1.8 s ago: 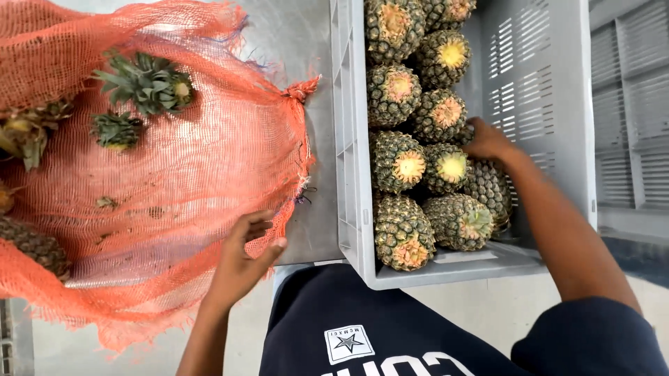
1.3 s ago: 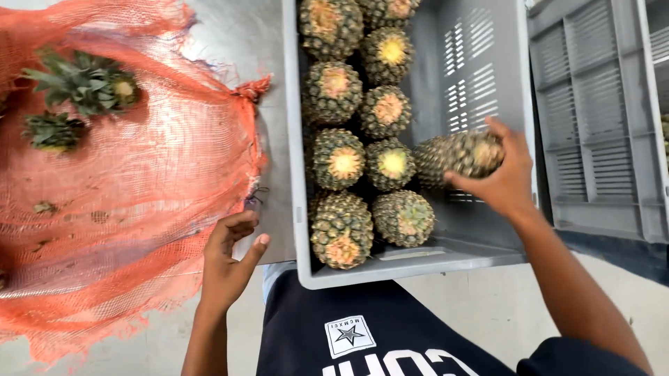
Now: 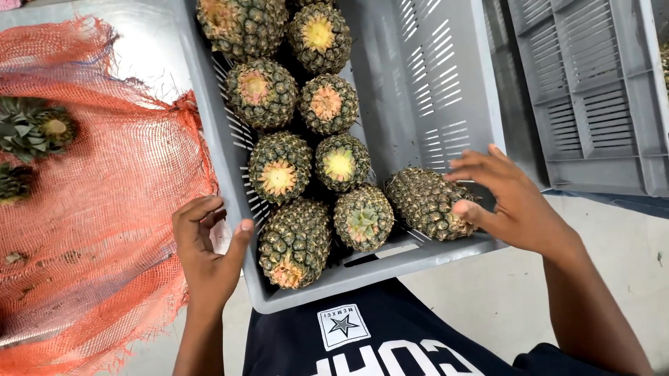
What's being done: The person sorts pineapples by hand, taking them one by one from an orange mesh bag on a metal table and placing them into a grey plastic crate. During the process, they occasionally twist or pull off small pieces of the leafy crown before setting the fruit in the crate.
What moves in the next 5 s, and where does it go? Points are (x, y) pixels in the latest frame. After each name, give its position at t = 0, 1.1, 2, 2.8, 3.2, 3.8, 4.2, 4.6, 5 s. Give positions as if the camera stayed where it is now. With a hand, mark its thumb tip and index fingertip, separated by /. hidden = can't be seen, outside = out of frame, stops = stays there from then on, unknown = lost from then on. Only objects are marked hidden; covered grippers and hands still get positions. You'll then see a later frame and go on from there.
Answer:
orange mesh bag: (94, 204) (94, 204) (45, 219) (107, 197) (102, 194) stops
long green pineapple: outside outside outside outside outside outside outside outside (91, 124)
left hand: (247, 223)/(220, 201) (110, 267)/(100, 286) outside (30, 325)/(4, 337) (5, 323)/outside outside (35, 296)/(4, 300) (95, 260)/(80, 251) (132, 241)/(119, 236)
right hand: (450, 213)/(445, 183) (73, 205)/(78, 188) outside/(17, 92) outside outside outside/(11, 122) outside/(9, 91) outside/(7, 92) (95, 72)/(115, 42)

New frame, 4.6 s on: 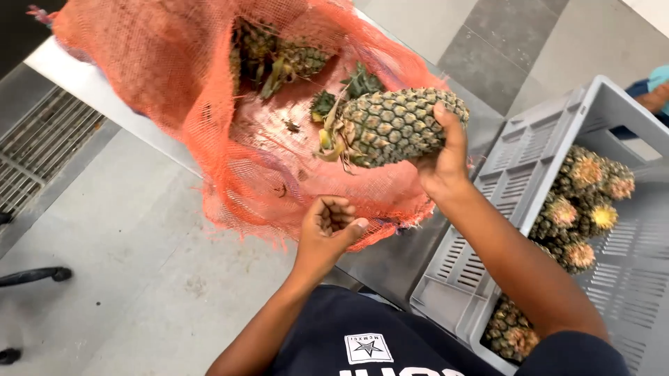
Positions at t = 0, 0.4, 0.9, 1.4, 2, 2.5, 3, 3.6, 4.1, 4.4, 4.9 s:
long green pineapple: (397, 126) (511, 181) outside outside (635, 343) (586, 340) stops
large green pineapple with leafy stalk: (303, 54) (303, 54) (303, 54) (303, 54) (303, 54) (303, 54) (303, 54) (303, 54) (327, 64) (326, 71) (341, 117)
left hand: (363, 224)/(347, 206) (391, 230)/(381, 219) (489, 300)/(475, 298) (549, 349)/(545, 342) (560, 346)/(557, 340) (527, 341)/(526, 341) (403, 271)/(406, 261) (327, 240)/(315, 231) (322, 261)/(310, 268) (313, 261)/(302, 267) (329, 247)/(320, 252)
right hand: (441, 108)/(424, 102) (574, 176)/(560, 154) outside (653, 344)/outside outside/(665, 343) outside (520, 281)/(529, 250) (334, 115)/(339, 110) (317, 61)/(347, 73) (330, 58)/(341, 75) (359, 113)/(337, 125)

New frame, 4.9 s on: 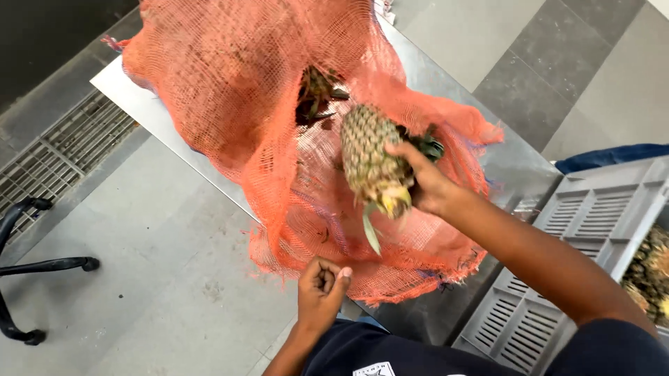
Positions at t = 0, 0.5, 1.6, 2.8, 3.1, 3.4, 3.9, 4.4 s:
large green pineapple with leafy stalk: (374, 157) (509, 255) outside outside outside outside outside outside
left hand: (348, 271)/(339, 274) (406, 258)/(417, 224) outside outside/(663, 302) outside outside (668, 366)/(651, 328) (662, 363)/(623, 313)
right hand: (391, 148)/(367, 155) (532, 272)/(484, 241) outside (619, 358)/outside (610, 356)/outside (609, 346)/outside (596, 340)/(664, 321) outside

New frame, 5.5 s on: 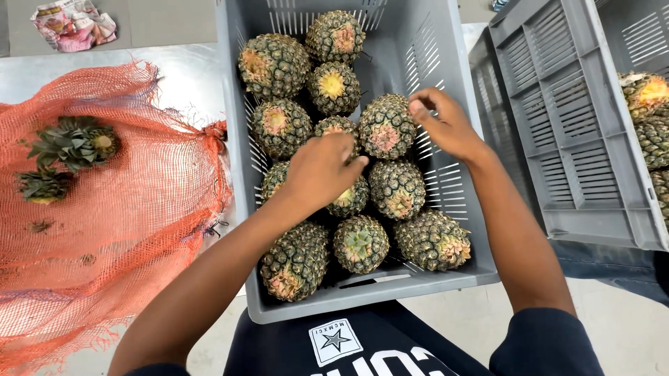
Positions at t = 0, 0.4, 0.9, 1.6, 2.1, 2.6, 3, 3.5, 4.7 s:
orange mesh bag: (104, 209) (104, 209) (104, 209) (53, 237) outside outside outside outside outside
yellowish green pineapple: hidden hidden hidden hidden hidden hidden hidden outside (7, 199)
left hand: (363, 162)/(339, 163) (194, 206)/(177, 233) (134, 264)/(134, 287) (84, 291)/(71, 306) outside outside outside outside outside
right hand: (412, 105)/(411, 104) (419, 88)/(422, 86) (221, 146)/(223, 121) (69, 225)/(72, 209) outside/(10, 207) outside/(10, 201) outside outside outside

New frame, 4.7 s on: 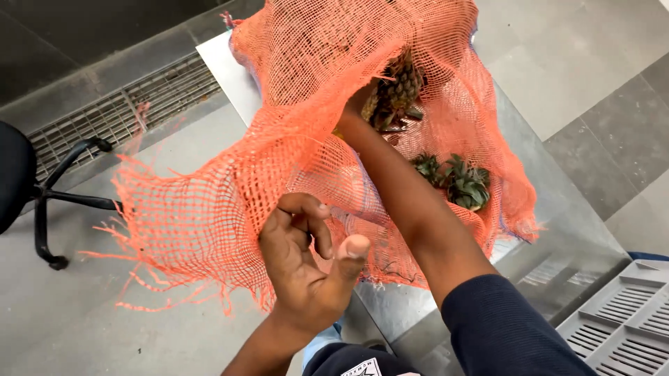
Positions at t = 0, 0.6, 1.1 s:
orange mesh bag: (334, 141) (335, 154) (351, 168)
yellowish green pineapple: (364, 102) (378, 110) (412, 172)
left hand: (363, 245)/(306, 207) (358, 242)/(314, 209) (350, 242)/(283, 197)
right hand: (329, 75)/(348, 71) (351, 93)/(384, 70) (452, 185)/(451, 167)

